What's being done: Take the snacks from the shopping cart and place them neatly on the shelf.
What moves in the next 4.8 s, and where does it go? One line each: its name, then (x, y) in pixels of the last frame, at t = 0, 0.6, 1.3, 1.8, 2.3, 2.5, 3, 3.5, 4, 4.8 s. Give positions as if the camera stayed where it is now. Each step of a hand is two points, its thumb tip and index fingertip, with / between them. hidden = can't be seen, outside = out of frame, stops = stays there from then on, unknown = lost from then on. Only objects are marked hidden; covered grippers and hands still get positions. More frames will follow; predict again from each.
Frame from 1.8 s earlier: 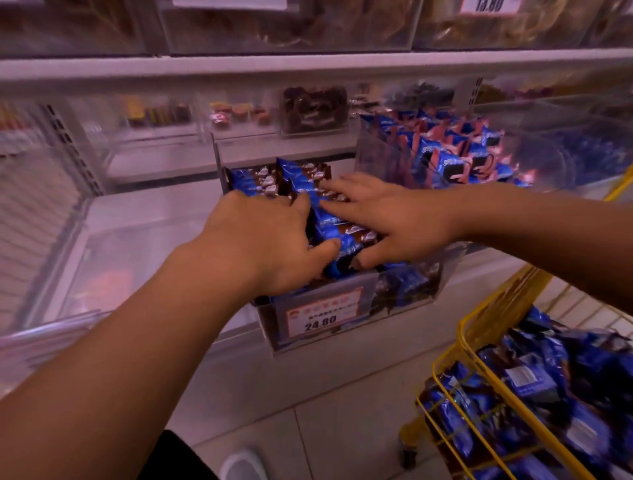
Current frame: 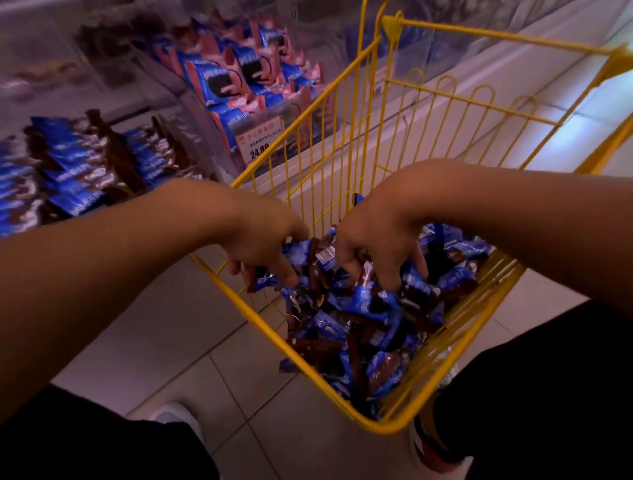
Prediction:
bunch of blue-brown snack packs: (282, 265) (291, 209) (197, 134) outside outside outside outside outside (31, 124) (35, 63)
blue-brown snack pack: (368, 289) (365, 213) (301, 138) (183, 129) (74, 197) (92, 190) (88, 203) (93, 196) (95, 206) (95, 206)
left hand: (294, 284)/(294, 264) (320, 179)/(330, 218) (211, 146)/(231, 144) outside outside outside outside outside/(61, 107) (35, 148)/(83, 137) outside/(63, 50)
right hand: (396, 284)/(373, 277) (356, 185)/(319, 187) (276, 93)/(274, 94) (130, 76)/(123, 95) (41, 194)/(23, 169) (34, 122)/(58, 130) (91, 204)/(66, 195) (100, 178)/(87, 169) (57, 128)/(32, 80) (38, 80)/(63, 66)

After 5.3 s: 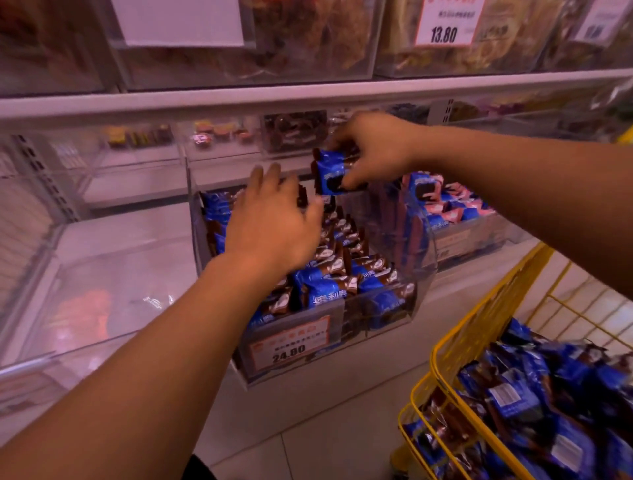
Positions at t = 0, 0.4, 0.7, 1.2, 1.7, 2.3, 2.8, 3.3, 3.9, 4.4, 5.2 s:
bunch of blue-brown snack packs: (334, 171) (312, 187) stops
bunch of blue-brown snack packs: hidden hidden hidden hidden hidden (571, 355) outside (550, 249) (547, 245) (525, 271) (365, 191)
left hand: (317, 194)/(293, 164) (317, 225)/(285, 202) (318, 227)/(285, 204) (461, 214)/(423, 231) (539, 427)/(503, 362) (560, 349)/(551, 356) (533, 280)/(568, 297) (540, 241)/(523, 223) (523, 245)/(492, 221) (505, 302)/(486, 235) (317, 164)/(306, 162)
right hand: (344, 184)/(340, 163) (313, 200)/(304, 174) (331, 186)/(319, 173) (499, 226)/(522, 236) (614, 395)/(560, 318) (572, 346)/(585, 347) outside (595, 229)/(538, 248) (627, 273)/(603, 226) (592, 319)/(553, 251) (362, 220)/(365, 196)

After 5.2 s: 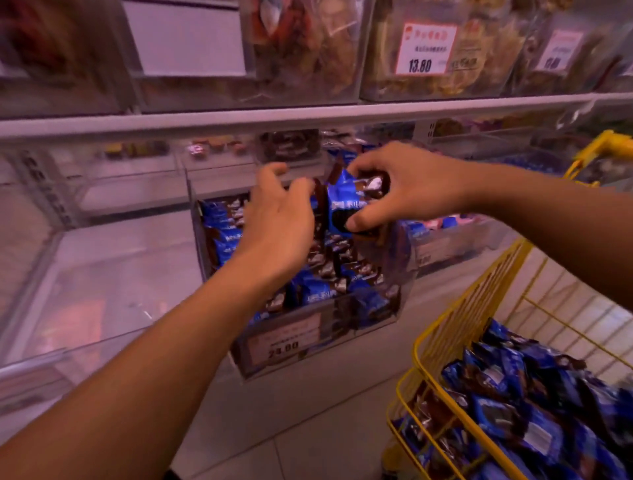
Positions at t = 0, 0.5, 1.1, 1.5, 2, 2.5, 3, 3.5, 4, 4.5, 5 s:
bunch of blue-brown snack packs: (351, 201) (319, 209) (317, 211) stops
bunch of blue-brown snack packs: hidden hidden hidden hidden hidden (587, 426) (563, 364) (605, 329) (603, 284) (574, 299) (545, 277)
left hand: (309, 177)/(299, 175) (315, 239)/(284, 216) (364, 194)/(340, 209) (527, 422)/(487, 363) (449, 409)/(445, 395) (497, 337)/(493, 355) (494, 317)/(532, 339) (533, 328)/(538, 327) (560, 315)/(559, 295) (550, 285)/(534, 280) (549, 292)/(538, 243)
right hand: (349, 227)/(352, 206) (321, 227)/(302, 186) (419, 212)/(403, 196) outside/(561, 398) (629, 418)/(604, 399) (618, 423)/(581, 412) (578, 375)/(544, 373) (617, 301)/(587, 301) outside/(624, 260) outside (594, 239)/(579, 219)

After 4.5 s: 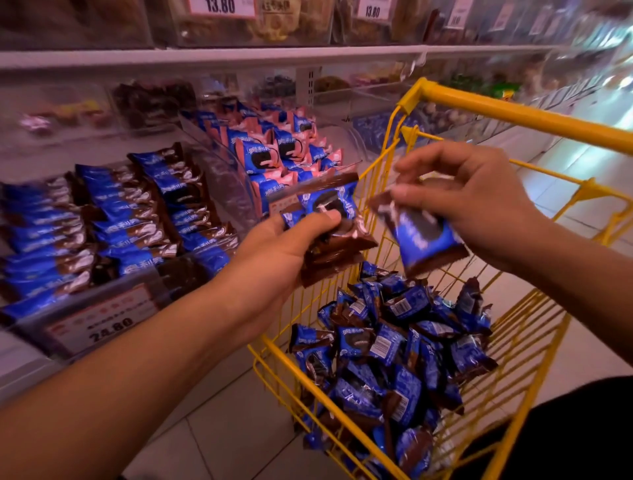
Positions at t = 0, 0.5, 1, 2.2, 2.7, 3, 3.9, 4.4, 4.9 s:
bunch of blue-brown snack packs: (361, 226) (343, 212) (318, 209) (244, 179) (199, 198) (199, 197) (204, 205) (195, 207) (194, 213)
left hand: (339, 217)/(340, 216) (337, 223)/(325, 180) (311, 201)/(299, 181) (191, 187)/(186, 138) (166, 221)/(136, 197) (163, 223)/(135, 194) (165, 224)/(137, 196) (160, 225)/(135, 207) (366, 324)/(355, 297)
right hand: (397, 196)/(397, 166) (381, 172)/(368, 156) (335, 191)/(347, 182) (219, 246)/(208, 164) (200, 223)/(186, 188) (194, 223)/(167, 176) (172, 197)/(164, 182) (97, 139)/(123, 159) (422, 338)/(388, 289)

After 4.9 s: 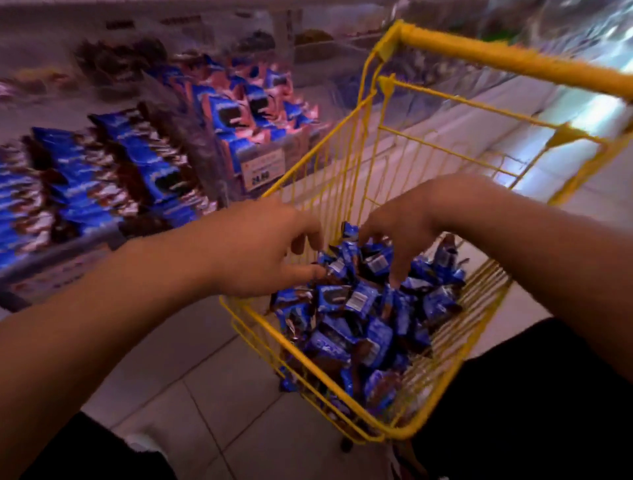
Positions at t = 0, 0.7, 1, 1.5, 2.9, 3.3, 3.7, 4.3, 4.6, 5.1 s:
bunch of blue-brown snack packs: hidden hidden hidden (342, 258) (327, 189) (313, 185) (290, 166) (291, 162) (288, 168) (266, 189)
left hand: (331, 273)/(324, 250) (300, 304)/(306, 286) (301, 297)/(300, 280) (307, 251)/(291, 237) (283, 199)/(307, 168) (288, 160)/(303, 145) (258, 143)/(263, 145) (256, 138)/(266, 142) (251, 136)/(278, 146) (266, 248)/(257, 152)
right hand: (393, 289)/(365, 246) (411, 337)/(384, 285) (396, 340)/(394, 306) (377, 269)/(366, 261) (334, 174)/(322, 169) (309, 172)/(303, 184) (334, 129)/(308, 145) (331, 120)/(310, 137) (315, 149)/(294, 146) (289, 195)/(287, 165)

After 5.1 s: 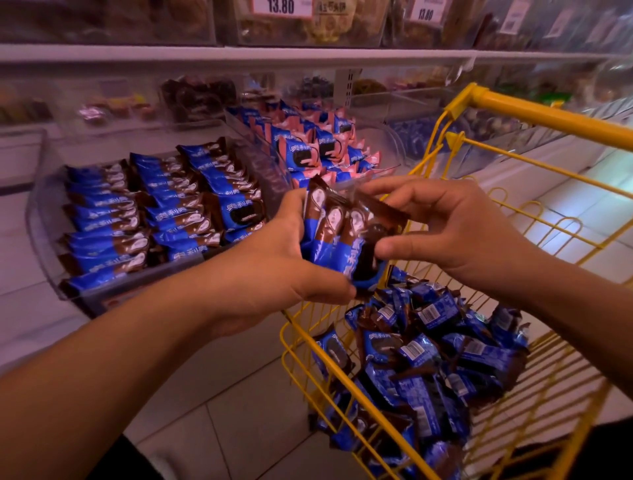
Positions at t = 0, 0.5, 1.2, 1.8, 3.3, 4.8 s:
clear plastic bin with price tag: (163, 218) (163, 218) (163, 218) (163, 218) (149, 224) (157, 206)
bunch of blue-brown snack packs: (346, 236) (322, 213) (244, 187) (249, 216) (255, 202) (255, 202)
left hand: (350, 297)/(344, 201) (314, 280)/(294, 194) (235, 214)/(222, 164) (232, 218)/(245, 194) (129, 306)/(107, 276) (146, 256)/(147, 245)
right hand: (381, 249)/(379, 218) (342, 251)/(317, 186) (247, 212)/(228, 166) (235, 226)/(221, 183) (216, 272)/(208, 247) (223, 237)/(226, 232)

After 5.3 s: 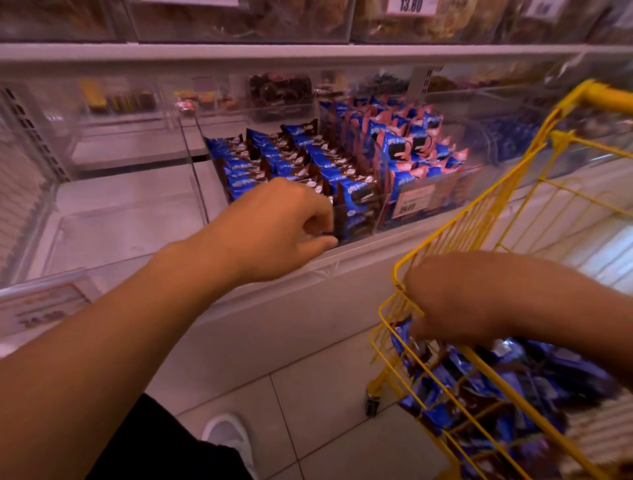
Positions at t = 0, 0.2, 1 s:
yellow shopping cart: (519, 327) (514, 302) (419, 294)
left hand: (337, 237)/(328, 231) (362, 263)/(385, 241) (135, 286)/(129, 220)
right hand: (400, 332)/(437, 314) (382, 270)/(390, 269) (189, 260)/(174, 226)

